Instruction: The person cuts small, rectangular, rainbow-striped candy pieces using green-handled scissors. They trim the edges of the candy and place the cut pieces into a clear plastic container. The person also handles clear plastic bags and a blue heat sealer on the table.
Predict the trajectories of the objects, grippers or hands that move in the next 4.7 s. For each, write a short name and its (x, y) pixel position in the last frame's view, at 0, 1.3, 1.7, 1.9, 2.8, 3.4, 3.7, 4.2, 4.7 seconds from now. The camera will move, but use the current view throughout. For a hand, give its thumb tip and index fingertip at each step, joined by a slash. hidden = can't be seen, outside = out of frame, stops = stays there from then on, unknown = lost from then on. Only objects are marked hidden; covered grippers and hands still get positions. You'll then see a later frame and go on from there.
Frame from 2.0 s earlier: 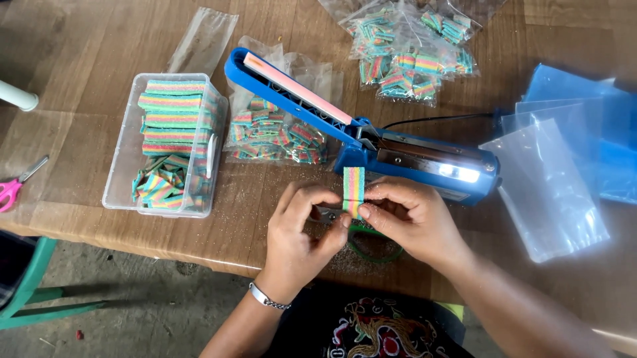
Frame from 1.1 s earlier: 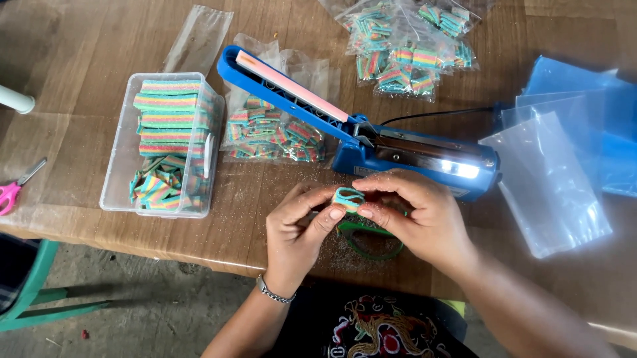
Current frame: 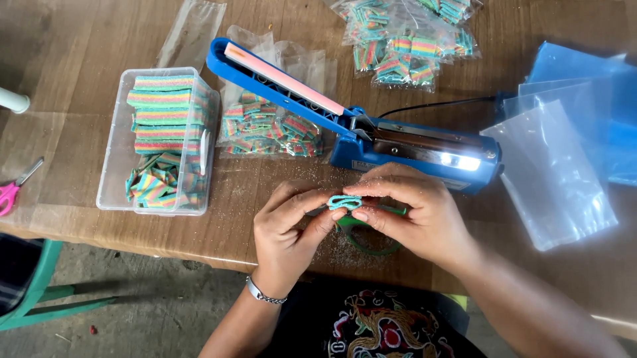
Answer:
rainbow-striped candy strip: (344, 202) (342, 209) (315, 201) (286, 191) (219, 161) (266, 160) (286, 170) (283, 174) (314, 202)
green-handled scissors: (347, 219) (347, 219) (347, 219) (340, 210) (351, 204) (345, 219) (346, 218) (342, 220) (380, 166)
left hand: (342, 207)/(339, 192) (344, 216)/(341, 196) (313, 203)/(313, 191) (281, 194)/(285, 186) (209, 167)/(226, 163) (254, 165)/(267, 163) (275, 175)/(285, 166) (275, 177)/(282, 168) (317, 207)/(313, 199)
right hand: (355, 211)/(349, 188) (354, 211)/(352, 198) (348, 221)/(346, 189) (354, 229)/(353, 198) (377, 226)/(350, 230) (373, 231)/(348, 244) (367, 230)/(347, 246) (353, 234)/(355, 256) (361, 218)/(363, 189)

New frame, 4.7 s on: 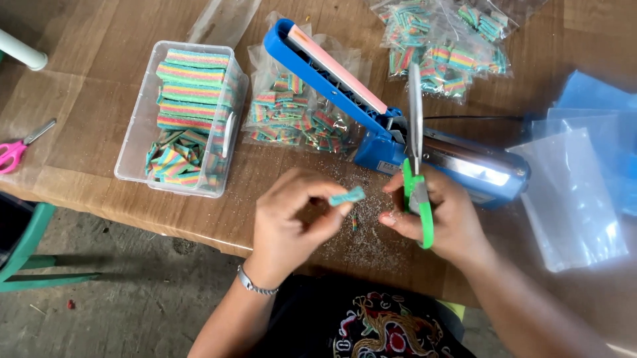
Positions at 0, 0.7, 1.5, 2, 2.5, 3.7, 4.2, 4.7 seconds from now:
rainbow-striped candy strip: (346, 197) (382, 201) (297, 176) (303, 186) (311, 205) hidden hidden hidden
green-handled scissors: (415, 169) (443, 171) (403, 225) (399, 229) (389, 233) (368, 208) (361, 215) (370, 205)
left hand: (348, 202)/(347, 193) (395, 220)/(390, 198) (299, 185)/(301, 172) (304, 193)/(305, 183) (307, 206)/(313, 203) (151, 165)/(150, 155) (172, 175)/(148, 181) (209, 141)/(200, 127)
right hand: (386, 218)/(389, 190) (395, 207)/(398, 202) (425, 274)/(413, 253) (426, 273)/(418, 257) (405, 271)/(412, 260) (386, 235)/(404, 221) (370, 236)/(386, 220) (386, 221)/(390, 205)

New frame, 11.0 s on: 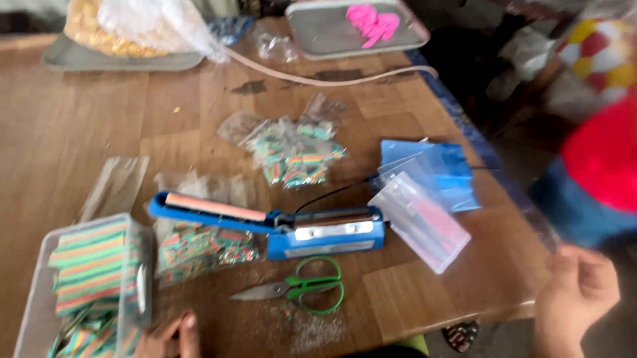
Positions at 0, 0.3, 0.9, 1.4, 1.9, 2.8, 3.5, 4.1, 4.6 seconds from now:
left hand: (189, 317)/(196, 318) (186, 314)/(183, 313) (237, 283)/(238, 281) (309, 243)/(323, 241) (263, 258)/(301, 243) (139, 333)/(167, 301) (206, 319)/(202, 316) (191, 311)/(193, 306) (245, 305)/(238, 287)
right hand: (566, 251)/(565, 255) (519, 239)/(514, 233) (620, 272)/(636, 274) (415, 217)/(411, 216) (431, 217)/(424, 218) (497, 177)/(473, 165) (516, 286)/(489, 243) (487, 205)/(488, 179) (541, 240)/(539, 232)

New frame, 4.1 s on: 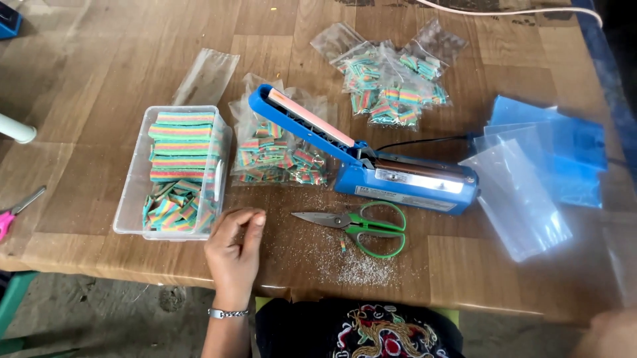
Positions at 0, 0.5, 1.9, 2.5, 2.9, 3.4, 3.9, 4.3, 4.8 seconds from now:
rainbow-striped candy strip: hidden hidden hidden hidden hidden hidden (324, 212) (366, 253) (369, 234)
left hand: (260, 217)/(261, 213) (305, 228)/(303, 210) (141, 203)/(136, 193) (167, 141)/(174, 128) (187, 136)/(183, 131) (176, 126)/(179, 132) (307, 207)/(312, 201) (354, 251)/(361, 241) (367, 257)/(368, 245)
right hand: (611, 211)/(622, 181) outside (519, 198)/(522, 210) (560, 208)/(561, 208) (556, 204)/(553, 204) (555, 203)/(554, 204) (404, 254)/(388, 241) (376, 236)/(358, 244) (376, 236)/(372, 236)

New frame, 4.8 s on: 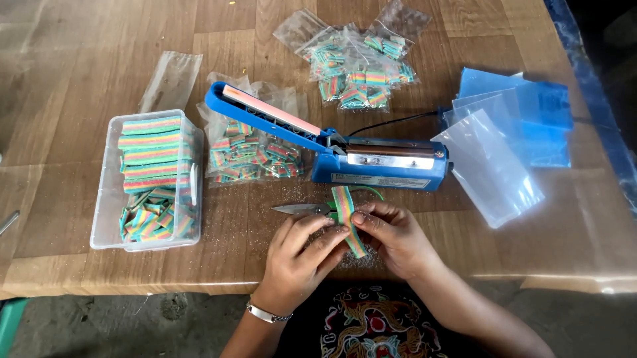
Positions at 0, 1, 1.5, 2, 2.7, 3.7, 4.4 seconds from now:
rainbow-striped candy strip: (347, 219) (348, 214) (347, 218) (349, 233) (351, 236) (345, 238) (352, 244)
left hand: (346, 242)/(344, 230) (337, 238)/(331, 237) (343, 244)/(336, 207) (347, 243)/(344, 226) (350, 247)/(343, 221) (348, 248)/(340, 229) (345, 252)/(347, 233)
right hand: (356, 220)/(352, 221) (354, 243)/(350, 222) (353, 244)/(350, 228) (360, 246)/(360, 216) (356, 246)/(355, 228) (355, 245)/(349, 227) (356, 260)/(352, 234)

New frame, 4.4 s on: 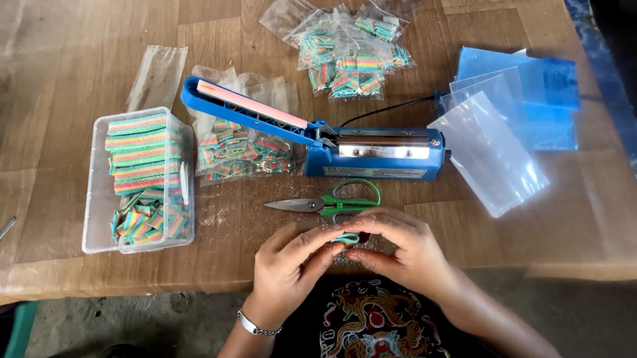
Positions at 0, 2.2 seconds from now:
rainbow-striped candy strip: (345, 239) (252, 251)
left hand: (339, 246)/(339, 228) (245, 259)/(234, 250)
right hand: (350, 254)/(345, 228) (420, 290)/(431, 256)

